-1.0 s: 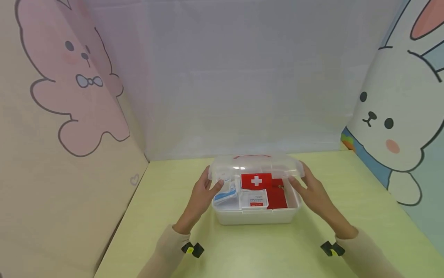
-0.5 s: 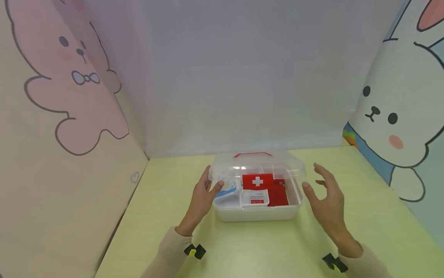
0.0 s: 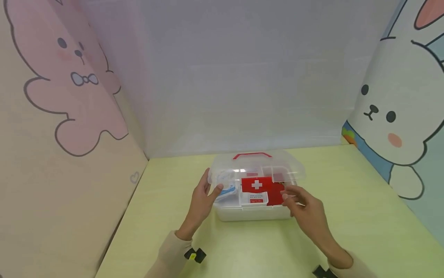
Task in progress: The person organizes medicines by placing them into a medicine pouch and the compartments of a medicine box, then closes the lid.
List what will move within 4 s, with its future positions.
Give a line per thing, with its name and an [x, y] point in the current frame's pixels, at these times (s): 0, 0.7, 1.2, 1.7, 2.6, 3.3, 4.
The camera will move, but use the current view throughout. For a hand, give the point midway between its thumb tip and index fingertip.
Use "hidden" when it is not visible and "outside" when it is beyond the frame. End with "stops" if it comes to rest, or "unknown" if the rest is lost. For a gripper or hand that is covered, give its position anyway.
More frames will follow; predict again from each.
left hand: [215, 176] [215, 179] [216, 187] [217, 193] stops
right hand: [283, 193] [268, 199] [269, 210] [268, 217] [268, 219] [267, 198] unknown

